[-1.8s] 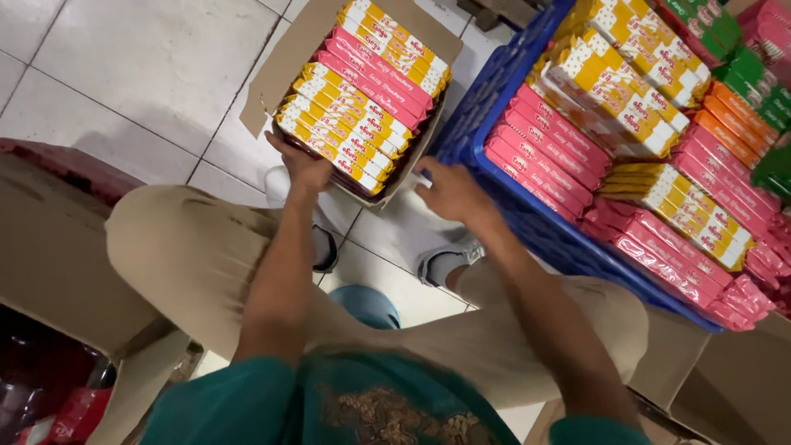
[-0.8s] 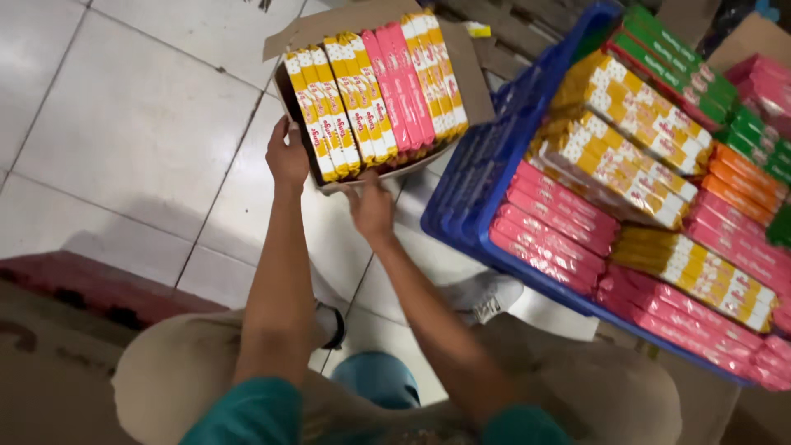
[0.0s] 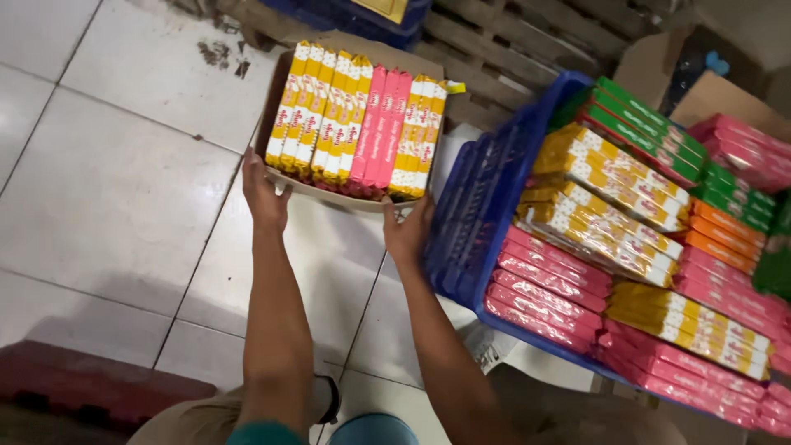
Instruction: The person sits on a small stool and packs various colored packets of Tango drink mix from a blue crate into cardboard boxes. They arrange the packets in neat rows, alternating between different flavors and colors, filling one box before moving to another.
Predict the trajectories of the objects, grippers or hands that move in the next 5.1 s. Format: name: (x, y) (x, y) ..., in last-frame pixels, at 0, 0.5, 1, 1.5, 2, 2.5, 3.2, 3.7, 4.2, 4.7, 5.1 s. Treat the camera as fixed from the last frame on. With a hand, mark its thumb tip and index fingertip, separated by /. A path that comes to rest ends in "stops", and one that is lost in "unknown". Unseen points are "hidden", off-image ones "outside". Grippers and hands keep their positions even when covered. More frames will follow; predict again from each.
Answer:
cardboard box full of yellow and pink packets: (353, 124) (357, 150) stops
bunch of pink Tango packets: (680, 368) (680, 368) (680, 368) (680, 368) (680, 368) (680, 368) (680, 368) (680, 368) (680, 368) (682, 366) (749, 405)
left hand: (253, 151)/(247, 146) (341, 154)/(321, 138) (599, 388)/(591, 379) outside/(614, 444) outside outside outside outside/(624, 438) (676, 433)/(722, 411) (669, 396)/(735, 364) (737, 431)/outside
right hand: (385, 201)/(424, 187) (392, 303)/(402, 257) outside/(721, 444) outside outside outside outside outside outside outside outside

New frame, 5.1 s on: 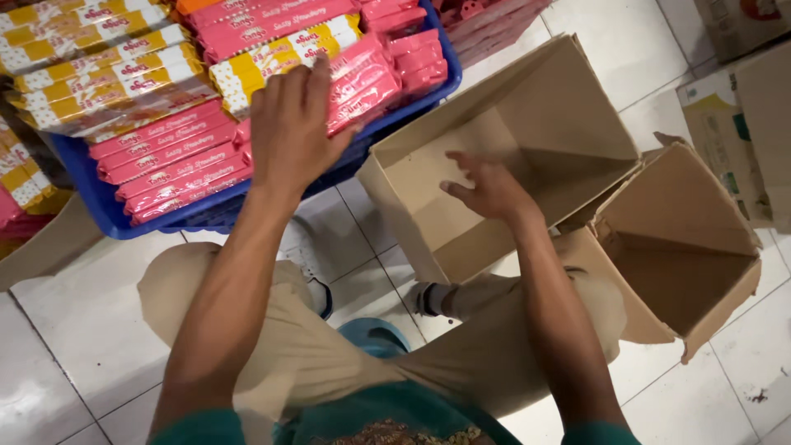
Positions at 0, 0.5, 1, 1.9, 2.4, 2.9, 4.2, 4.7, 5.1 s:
bunch of pink Tango packets: (331, 101) (459, 149) (477, 163) (398, 177) (423, 147) (412, 163) stops
bunch of yellow-white Tango packets: (284, 59) (284, 59) (284, 59) (284, 59) (284, 59) (305, 72) (496, 131) (495, 154) (482, 129)
left hand: (358, 127)/(323, 60) (442, 153)/(438, 122) (398, 203)/(382, 195) (395, 214)/(386, 206) (405, 175)/(408, 166) (319, 104)/(303, 43) (420, 210)/(430, 176) (392, 199)/(391, 195) (392, 195)/(391, 195)
right hand: (444, 185)/(448, 155) (464, 180)/(470, 124) (471, 171)/(497, 153) (412, 188)/(405, 155) (433, 165)/(433, 138) (461, 179)/(456, 139) (513, 139)/(515, 93) (478, 166)/(508, 153) (464, 136)/(457, 127)

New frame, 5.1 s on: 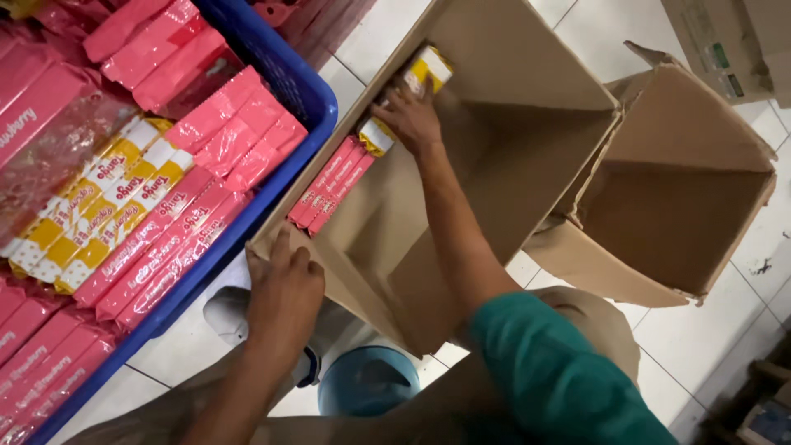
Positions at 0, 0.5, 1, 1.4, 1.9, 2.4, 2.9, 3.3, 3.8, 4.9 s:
open rectangular cardboard box: (439, 173) (437, 162) (440, 163) (440, 185) (440, 185) (440, 185) (440, 185) (440, 185) (436, 186) (430, 196)
bunch of green Tango packets: outside outside outside outside outside outside outside (372, 225) (450, 156) (413, 191)
left hand: (311, 273)/(310, 270) (317, 273)/(313, 268) (317, 268)/(321, 250) (273, 267)/(275, 259) outside outside outside (373, 317)/(312, 230) (353, 288)/(354, 259) (354, 278)/(354, 251)
right hand: (386, 115)/(373, 107) (397, 137)/(384, 87) (411, 71)/(417, 65) (348, 308)/(328, 260) (324, 271)/(318, 231) (315, 273)/(303, 230) (310, 315)/(284, 209) (334, 257)/(408, 149) (434, 161)/(478, 136) (351, 153)/(339, 113)

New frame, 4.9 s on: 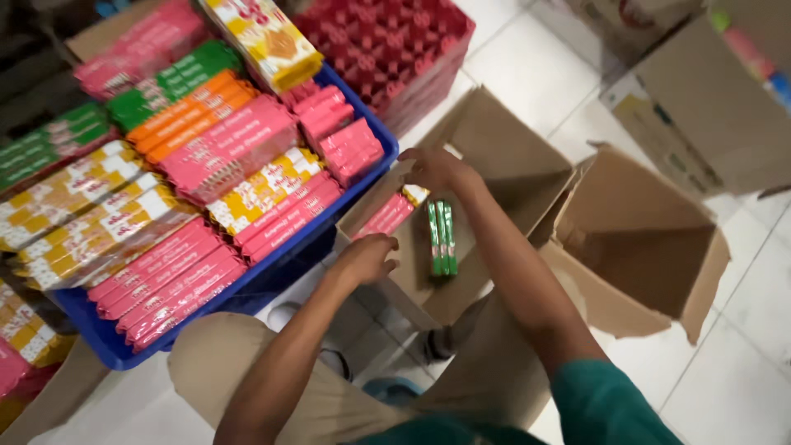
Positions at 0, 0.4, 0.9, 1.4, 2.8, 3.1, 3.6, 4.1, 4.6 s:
bunch of yellow-white Tango packets: (262, 37) (262, 37) (232, 7) (243, 8) (470, 203) (468, 206) (460, 221) stops
left hand: (395, 263)/(396, 248) (325, 167)/(326, 162) (291, 17)/outside (270, 13)/outside (390, 259)/(394, 248) (390, 261)/(394, 249) (386, 253)/(383, 246) (367, 233)/(361, 234) (251, 162)/(218, 125)
right hand: (402, 179)/(397, 159) (401, 199)/(388, 177) (382, 200)/(372, 179) (394, 195)/(384, 168) (457, 205)/(479, 196) (459, 206)/(478, 196) (452, 115)/(457, 113) (418, 162)/(421, 141) (408, 203)/(412, 181)

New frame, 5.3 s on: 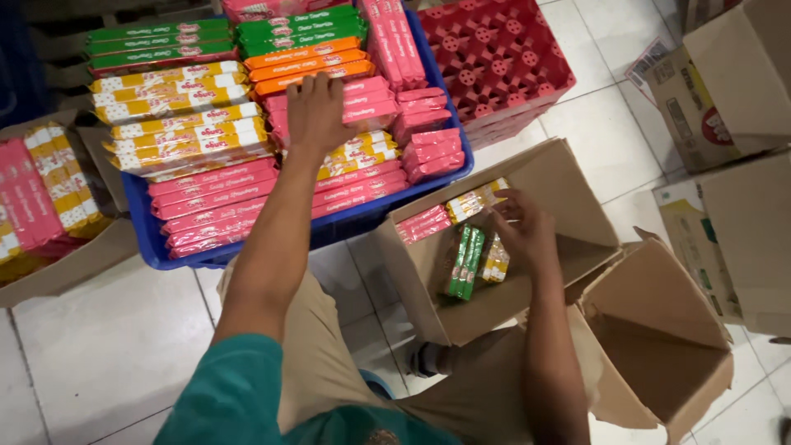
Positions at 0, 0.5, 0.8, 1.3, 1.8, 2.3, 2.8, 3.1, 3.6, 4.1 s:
bunch of pink Tango packets: (340, 111) (419, 78) (477, 189) (530, 223) (502, 224) (510, 221) stops
bunch of yellow-white Tango packets: (188, 140) (188, 140) (188, 140) (188, 140) (188, 140) (188, 140) (188, 140) (188, 140) (197, 133) (257, 106)
left hand: (372, 123)/(338, 82) (411, 122)/(374, 67) (479, 210)/(458, 167) (396, 246)/(399, 246) (392, 244)/(394, 242) (394, 248)/(399, 235) (396, 224)/(394, 216) (267, 148)/(241, 100) (244, 149)/(216, 102) (267, 151)/(219, 88)
right hand: (490, 211)/(495, 197) (483, 213)/(502, 176) (457, 235)/(489, 183) (514, 230)/(531, 224) (490, 238)/(514, 222) (529, 188)/(538, 189) (442, 215)/(460, 224) (448, 224)/(454, 228) (430, 220)/(442, 223) (438, 222)/(447, 218)

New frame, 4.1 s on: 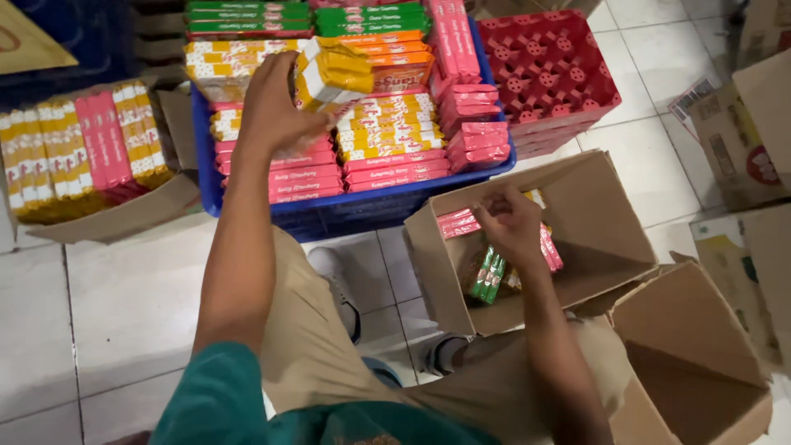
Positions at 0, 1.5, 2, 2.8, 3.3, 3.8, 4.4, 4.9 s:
bunch of yellow-white Tango packets: (328, 77) (515, 231) stops
bunch of orange Tango packets: (389, 59) (389, 59) (389, 59) (389, 59) (389, 59) (376, 55) (409, 13) (538, 163)
left hand: (330, 118)/(297, 58) (420, 233)/(426, 234) (427, 227)/(434, 234) (385, 103)/(388, 89) (372, 93)/(369, 49) (372, 91)/(373, 35) (414, 56)/(391, 0) (509, 200)/(496, 146)
right hand: (477, 206)/(486, 203) (499, 246)/(521, 225) (510, 215)/(529, 209) (523, 179)/(531, 182) (504, 176)/(509, 171) (501, 180)/(507, 176) (516, 174)/(522, 174) (483, 218)/(494, 187)

